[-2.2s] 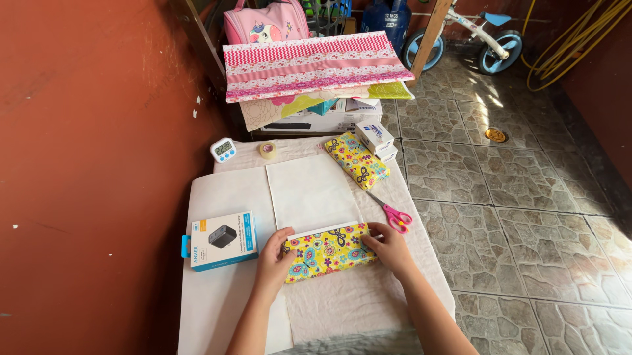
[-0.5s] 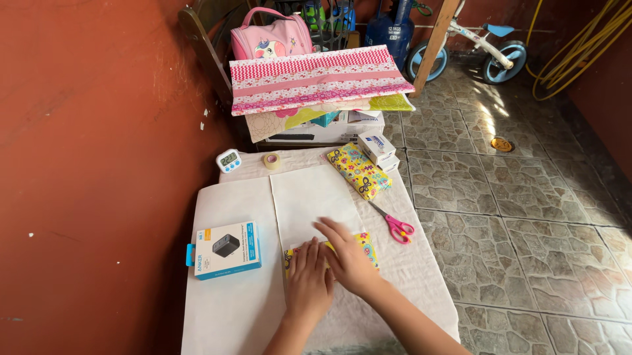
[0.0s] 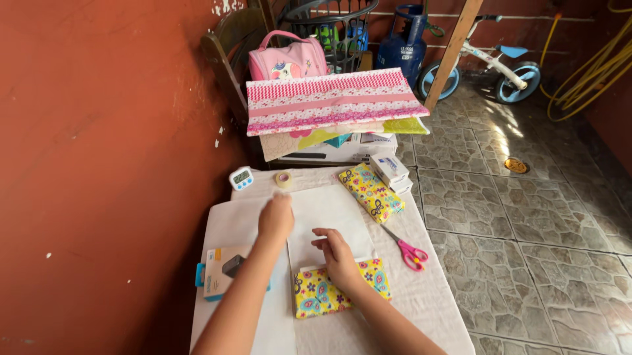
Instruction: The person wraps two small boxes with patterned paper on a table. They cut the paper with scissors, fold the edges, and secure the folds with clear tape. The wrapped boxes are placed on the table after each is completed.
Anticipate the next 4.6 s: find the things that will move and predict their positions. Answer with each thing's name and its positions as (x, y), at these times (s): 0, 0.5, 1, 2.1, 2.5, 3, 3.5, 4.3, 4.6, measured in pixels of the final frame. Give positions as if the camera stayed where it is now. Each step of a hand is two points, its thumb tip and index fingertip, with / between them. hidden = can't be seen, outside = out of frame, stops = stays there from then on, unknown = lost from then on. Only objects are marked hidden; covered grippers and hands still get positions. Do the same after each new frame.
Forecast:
clear tape roll: (283, 179) (319, 185) (323, 244) (307, 244) (306, 245) (304, 247) (306, 248) stops
left hand: (288, 207)/(289, 205) (318, 188)/(313, 185) (316, 251)/(317, 238) (303, 241)/(300, 240) (302, 247)/(300, 242) (301, 245)/(299, 241) (307, 252)/(302, 247) stops
right hand: (326, 243)/(315, 233) (327, 240)/(328, 223) (330, 240)/(323, 228) (317, 246)/(315, 241) (318, 247)/(317, 243) (315, 249)/(313, 246) (317, 246)/(318, 248) (319, 246)/(317, 250) (321, 243)/(319, 244)

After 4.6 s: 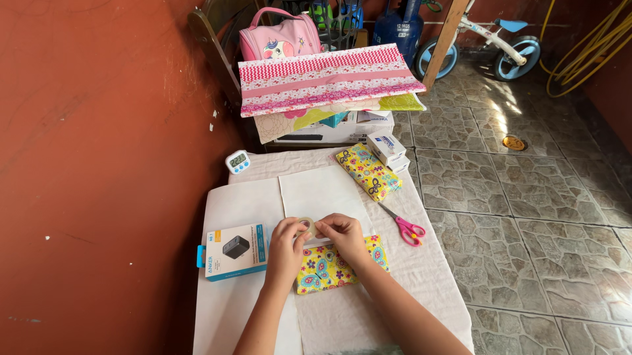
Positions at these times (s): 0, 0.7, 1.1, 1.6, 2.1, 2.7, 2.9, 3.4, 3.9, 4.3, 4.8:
clear tape roll: (306, 229) (308, 226) (307, 226) (307, 226) (307, 225) (309, 226) (312, 227) (313, 216) (310, 224) (312, 229) (314, 230)
left hand: (307, 234)/(303, 229) (310, 232)/(306, 228) (309, 232)/(305, 228) (307, 230)/(304, 226) (308, 232)/(305, 226) (301, 221)/(303, 221) (311, 221)/(306, 215) (311, 219)/(310, 206) (314, 224)/(306, 218) (312, 221)/(312, 223) (313, 221)/(314, 224)
right hand: (318, 224)/(317, 226) (321, 222)/(318, 223) (319, 225)/(316, 225) (319, 224)/(317, 224) (320, 225)/(316, 224) (317, 230)/(314, 212) (313, 234)/(315, 225) (318, 227)/(316, 223) (319, 226)/(314, 220) (322, 226)/(316, 224) (324, 227)/(319, 225)

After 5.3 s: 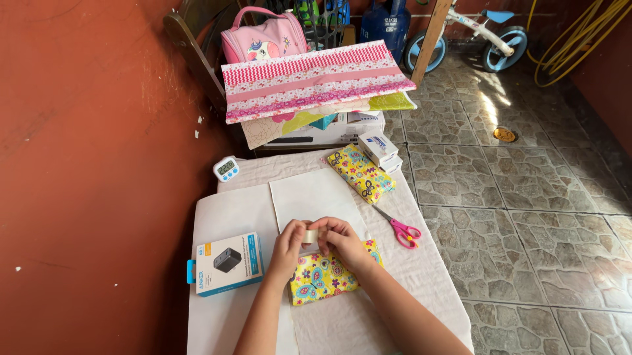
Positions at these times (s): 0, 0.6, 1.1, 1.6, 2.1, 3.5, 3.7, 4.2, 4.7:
clear tape roll: (310, 237) (301, 241) (298, 240) (297, 242) (295, 241) (296, 246) (299, 241) (300, 239) (312, 245)
left hand: (301, 227)/(309, 234) (289, 222)/(303, 239) (283, 222)/(300, 237) (283, 222)/(299, 236) (282, 223)/(296, 235) (280, 223)/(298, 241) (293, 228)/(297, 218) (319, 240)/(303, 223) (328, 249)/(322, 230)
right hand: (321, 235)/(311, 229) (310, 236)/(311, 234) (311, 233)/(311, 227) (308, 241)/(308, 238) (307, 248)/(305, 243) (304, 246)/(306, 241) (311, 236)/(311, 233) (324, 222)/(322, 227) (331, 218)/(325, 220)

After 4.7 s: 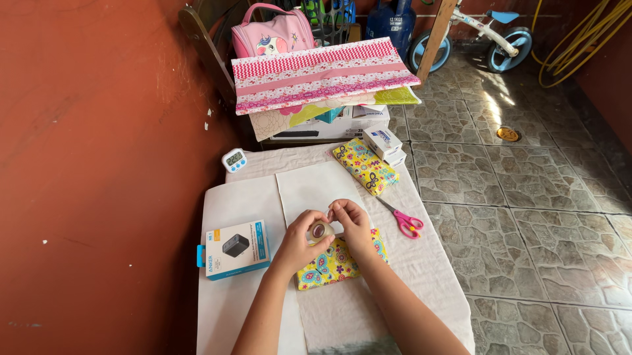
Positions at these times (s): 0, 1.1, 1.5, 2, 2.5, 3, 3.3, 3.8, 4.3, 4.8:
clear tape roll: (318, 232) (325, 241) (320, 245) (323, 241) (328, 241) (326, 239) (329, 234) (330, 242) (330, 245) (342, 249)
left hand: (333, 235)/(328, 217) (334, 242)/(322, 225) (324, 238)/(320, 227) (327, 240)/(323, 222) (333, 236)/(335, 220) (329, 239)/(328, 213) (331, 241)/(327, 206) (337, 245)/(334, 217) (334, 242)/(338, 217) (346, 247)/(347, 220)
right hand: (336, 206)/(331, 209) (335, 207)/(332, 211) (344, 202)/(336, 200) (328, 226)/(328, 220) (335, 211)/(332, 216) (340, 210)/(331, 211) (337, 218)/(327, 223) (337, 212)/(333, 220) (342, 211)/(330, 207) (415, 222)/(414, 217)

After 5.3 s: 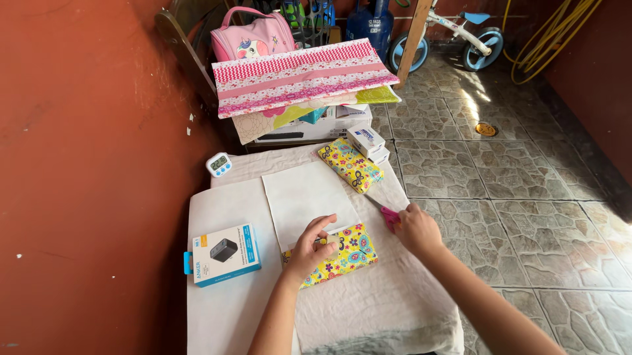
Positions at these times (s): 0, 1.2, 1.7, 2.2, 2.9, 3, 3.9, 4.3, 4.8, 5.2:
clear tape roll: (331, 243) (335, 247) (334, 246) (333, 245) (332, 248) (332, 248) (333, 250) (313, 234) stops
pink-handled scissors: (386, 212) (369, 235) (365, 234) (366, 232) (378, 212) (386, 206) (394, 216) stops
left hand: (335, 246)/(336, 218) (337, 256)/(338, 222) (335, 257)/(339, 221) (336, 256)/(337, 218) (335, 258)/(327, 208) (335, 258)/(327, 210) (333, 260)/(325, 212) (304, 232)/(295, 203) (300, 228)/(290, 203) (301, 229)/(289, 203)
right hand: (396, 224)/(402, 220) (381, 239)/(384, 243) (378, 236)/(376, 239) (378, 236)/(377, 239) (396, 220)/(385, 211) (396, 215)/(397, 202) (348, 197)/(345, 200) (332, 226)/(332, 225) (326, 236)/(326, 231) (324, 237)/(324, 230)

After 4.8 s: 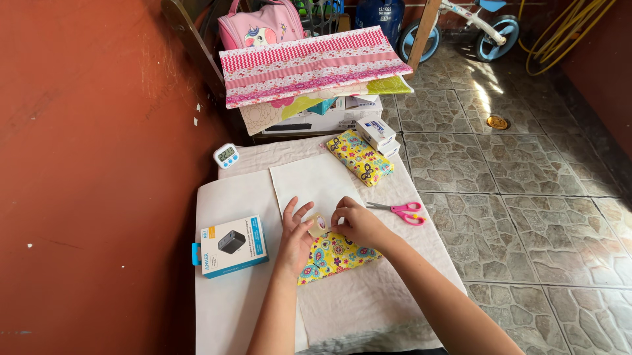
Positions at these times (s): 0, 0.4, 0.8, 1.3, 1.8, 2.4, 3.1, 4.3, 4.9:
clear tape roll: (318, 226) (318, 226) (319, 226) (310, 215) (274, 208) (251, 206) stops
box in yellow butterfly wrapping paper: (337, 250) (337, 250) (337, 250) (337, 250) (337, 250) (334, 249) (335, 250) (350, 264) (341, 267)
left hand: (308, 223)/(297, 197) (309, 223)/(297, 197) (309, 223)/(297, 197) (301, 219)/(284, 192) (275, 216)/(275, 170) (283, 214)/(275, 203) (295, 217)/(294, 208) (306, 249)/(310, 237) (299, 234)/(312, 231)
right hand: (334, 230)/(334, 225) (332, 231)/(332, 224) (330, 225)/(336, 213) (333, 224)/(334, 209) (337, 202)/(338, 191) (356, 196)/(359, 191) (350, 196)/(350, 192) (368, 236)/(358, 219) (360, 236)/(355, 219)

